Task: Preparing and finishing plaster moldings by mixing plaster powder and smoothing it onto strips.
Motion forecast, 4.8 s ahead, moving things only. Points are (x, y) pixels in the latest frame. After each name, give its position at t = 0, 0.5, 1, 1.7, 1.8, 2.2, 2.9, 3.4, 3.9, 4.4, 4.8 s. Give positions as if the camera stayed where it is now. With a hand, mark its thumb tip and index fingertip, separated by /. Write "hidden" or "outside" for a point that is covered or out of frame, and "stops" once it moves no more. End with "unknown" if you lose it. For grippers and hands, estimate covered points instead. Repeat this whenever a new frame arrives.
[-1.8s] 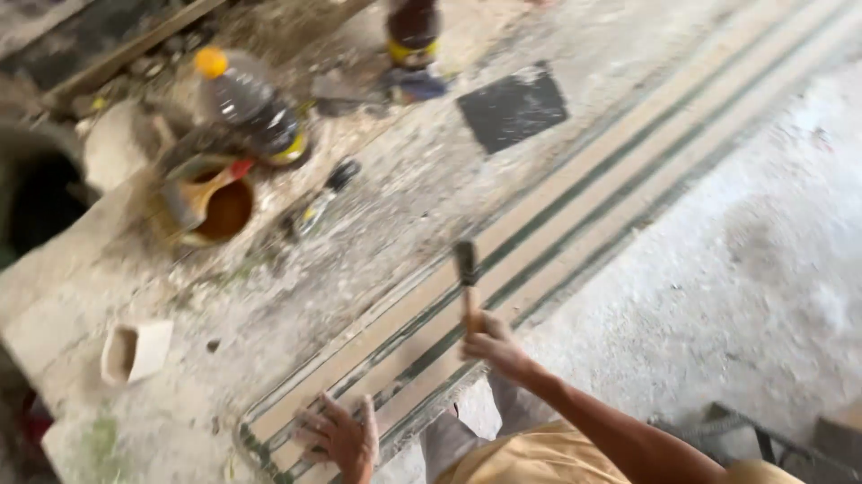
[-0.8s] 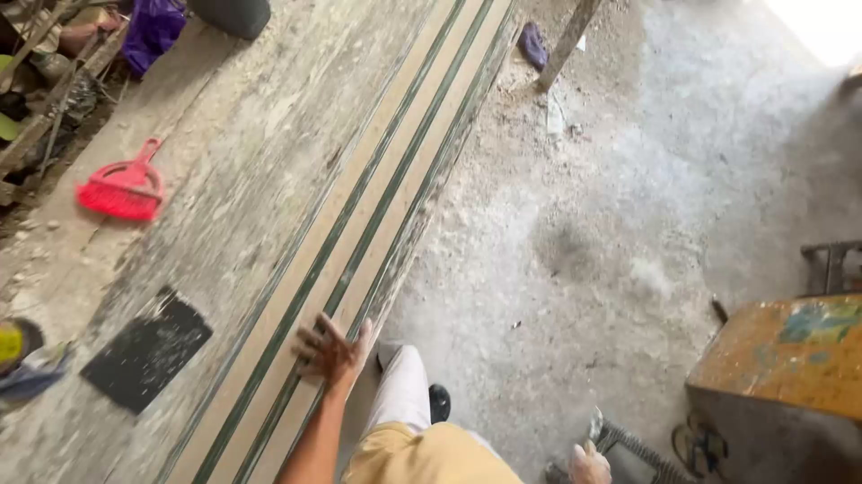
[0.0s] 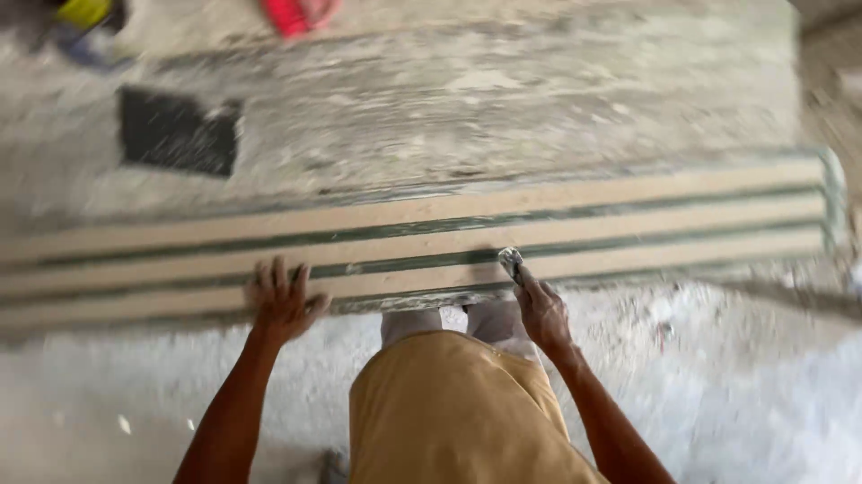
small wooden-handled brush with dark bristles: (519, 273) (538, 181) (452, 189) (419, 189) (386, 205) (417, 190) (280, 198) (278, 205) (102, 217) (1, 226) outside
left hand: (327, 297)/(303, 264) (334, 258)/(268, 274) (341, 259)/(278, 271) (343, 259)/(285, 267) (341, 258)/(281, 266) (254, 254)/(188, 276) (263, 259)/(191, 276) (264, 256)/(196, 271) (167, 279)/(108, 288) (27, 277)/outside (22, 279)/outside
right hand: (520, 285)/(522, 257) (543, 195)/(530, 176) (461, 201)/(447, 184) (420, 203)/(418, 190) (386, 203)/(396, 197) (413, 198)/(405, 188) (283, 206)/(284, 194) (272, 209)/(273, 196) (97, 222)/(99, 207) outside/(16, 219) outside/(3, 211)

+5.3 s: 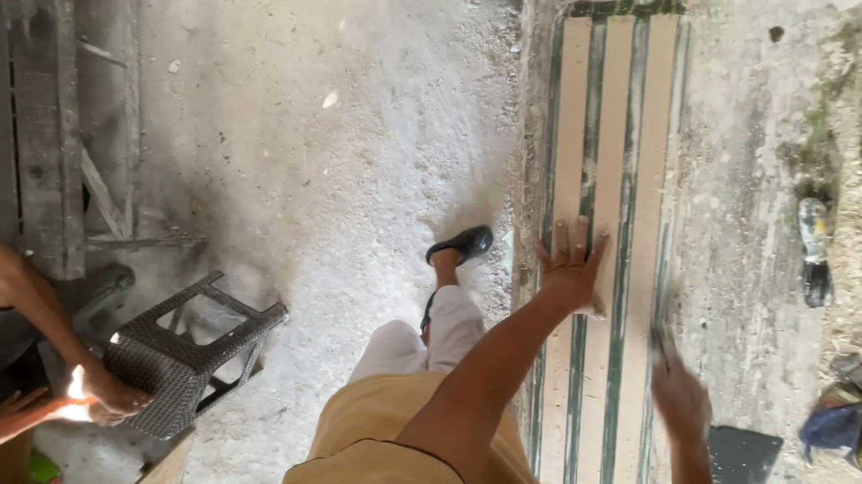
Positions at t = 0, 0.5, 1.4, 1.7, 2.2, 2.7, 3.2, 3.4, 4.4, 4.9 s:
small wooden-handled brush with dark bristles: (663, 347) (659, 366) (670, 236) (675, 204) (677, 244) (662, 329) (662, 184) (669, 259) (666, 175) (678, 84)
left hand: (608, 322)/(606, 234) (603, 324)/(598, 243) (598, 325)/(594, 244) (601, 323)/(594, 244) (599, 323)/(599, 245) (601, 214)/(599, 145) (601, 184)/(605, 92) stops
right hand: (664, 356)/(671, 337) (658, 357)/(667, 338) (673, 241)/(685, 217) (682, 210)/(682, 189) (683, 254)/(690, 255) (658, 341)/(671, 325) (664, 210)/(672, 203) (665, 256)/(672, 243) (665, 163)/(676, 149) (676, 92)/(688, 76)

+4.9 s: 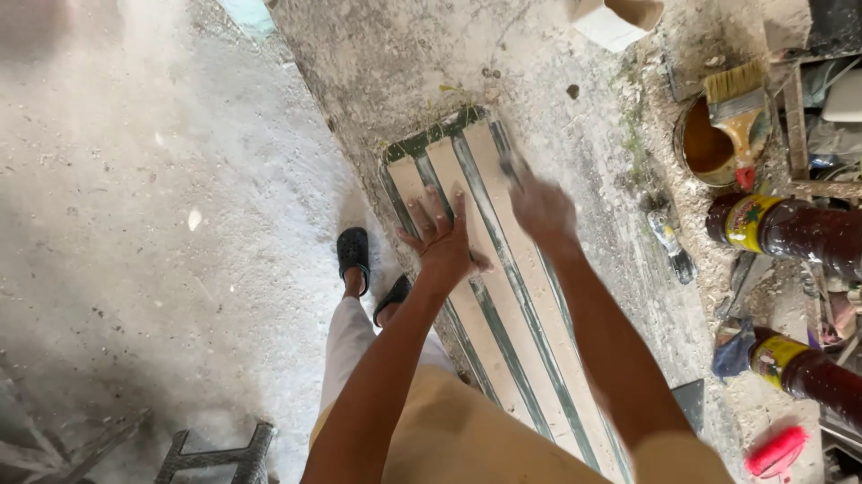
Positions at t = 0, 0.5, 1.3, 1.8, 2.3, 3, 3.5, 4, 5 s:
small wooden-handled brush with dark bristles: (515, 169) (491, 117) (567, 280) (539, 214) (587, 371) (570, 410) (565, 380) (537, 334) (511, 263)
left hand: (494, 269)/(457, 192) (492, 267)/(455, 191) (495, 268)/(452, 199) (492, 269)/(450, 190) (480, 269)/(443, 188) (477, 268)/(444, 190) (478, 262)/(448, 188) (473, 262)/(453, 190) (471, 268)/(445, 194)
right hand: (516, 182)/(520, 155) (508, 144)/(514, 130) (563, 261)/(554, 254) (545, 219)/(544, 231) (586, 391)/(591, 374) (564, 414)/(566, 387) (548, 348)/(549, 323) (531, 337)/(533, 308) (503, 262)/(507, 234)

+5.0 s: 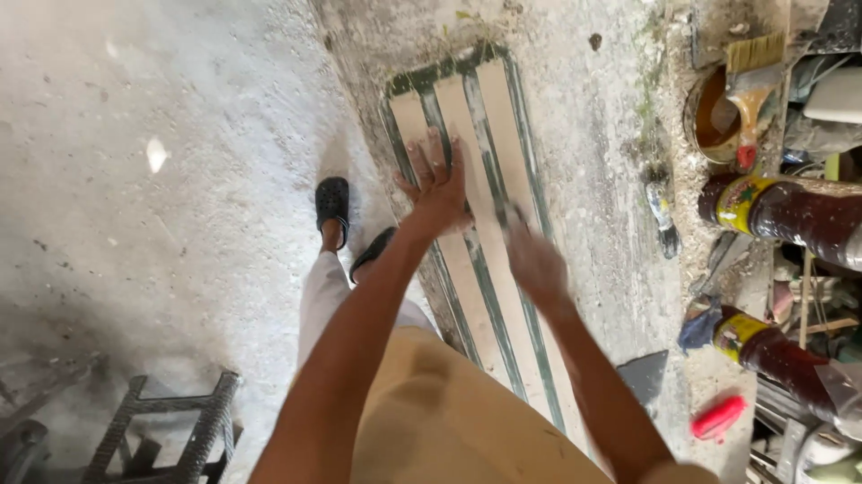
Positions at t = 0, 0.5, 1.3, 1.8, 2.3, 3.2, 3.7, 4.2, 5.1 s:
small wooden-handled brush with dark bristles: (515, 222) (498, 183) (478, 127) (481, 113) (477, 104) (489, 295) (476, 242) (451, 157) (437, 145)
left hand: (472, 223)/(454, 140) (468, 219)/(449, 140) (470, 219)/(449, 143) (469, 217)/(450, 140) (471, 219)/(449, 140) (431, 181)/(405, 116) (426, 207)/(398, 116) (425, 205)/(399, 114) (424, 220)/(400, 128)
right hand: (506, 219)/(512, 191) (494, 186)/(497, 159) (471, 146)/(484, 131) (471, 129)/(482, 116) (473, 124)/(479, 106) (482, 311)/(493, 285) (467, 253)/(474, 225) (438, 164)/(448, 139) (431, 157)/(440, 144)

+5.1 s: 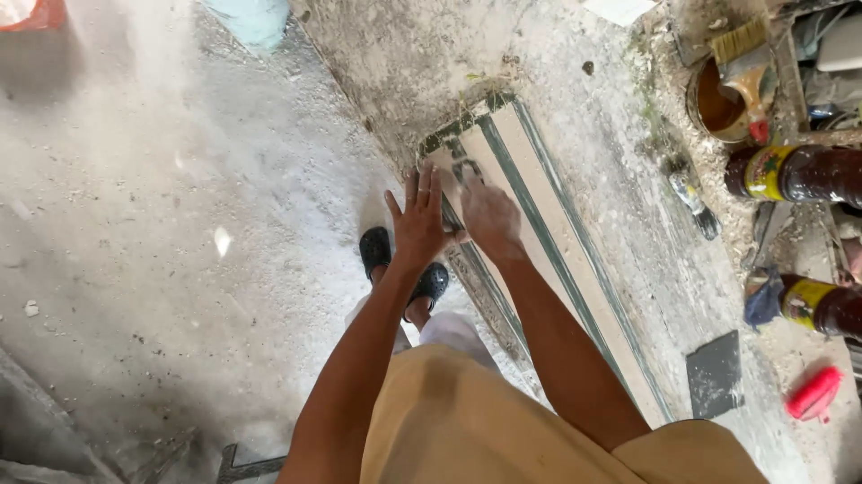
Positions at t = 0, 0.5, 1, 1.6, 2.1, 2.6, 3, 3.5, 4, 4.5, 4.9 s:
small wooden-handled brush with dark bristles: (469, 175) (471, 151) (465, 166) (622, 475) (596, 474) (529, 366) (544, 386) (548, 405) (578, 431) (572, 388) (569, 404)
left hand: (469, 242)/(434, 167) (470, 234)/(433, 161) (465, 230)/(419, 164) (537, 357)/(549, 315) (438, 200)/(394, 158) (523, 284)/(524, 230) (553, 331)/(563, 281) (524, 316)/(533, 264) (510, 317)/(528, 275) (515, 318)/(536, 274) (496, 312)/(516, 258)
right hand: (465, 186)/(471, 173) (472, 181)/(478, 169) (478, 199)/(473, 180) (607, 474)/(614, 463) (597, 472)/(582, 470) (527, 378)/(526, 376) (550, 419)/(542, 417) (534, 410)/(536, 409) (567, 431)/(560, 424) (558, 406)/(574, 393) (562, 428)/(568, 420)

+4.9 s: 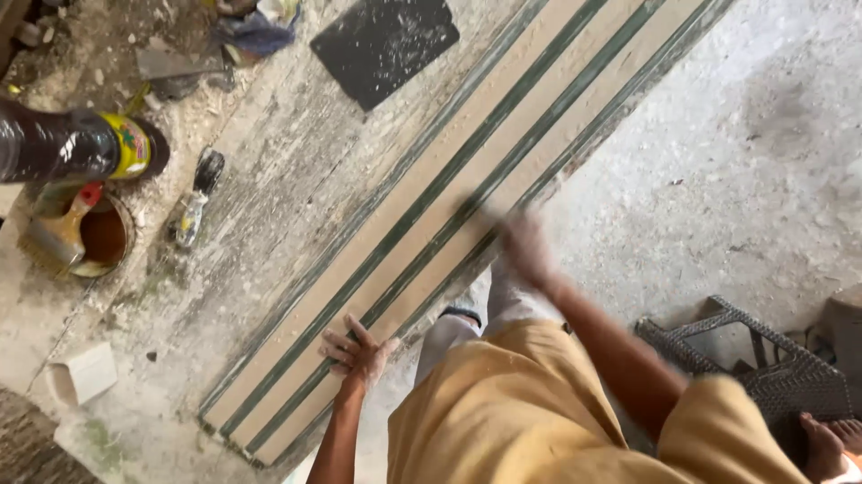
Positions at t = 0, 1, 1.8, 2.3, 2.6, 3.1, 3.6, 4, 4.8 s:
small wooden-handled brush with dark bristles: (486, 216) (523, 163) (492, 78) (461, 111) (291, 225) (321, 244) (309, 280) (306, 290) (233, 369)
left hand: (396, 334)/(345, 318) (393, 307)/(338, 305) (399, 288)/(326, 284) (394, 281)/(329, 278) (368, 309)/(332, 294) (279, 368)/(246, 400) (300, 365)/(253, 394) (304, 360)/(254, 394) (296, 370)/(251, 394)
right hand: (519, 216)/(509, 210) (536, 177)/(526, 154) (499, 94)/(482, 59) (450, 151)/(452, 135) (318, 217)/(295, 215) (339, 247)/(313, 243) (317, 282)/(304, 278) (313, 287)/(294, 288) (235, 367)/(233, 358)

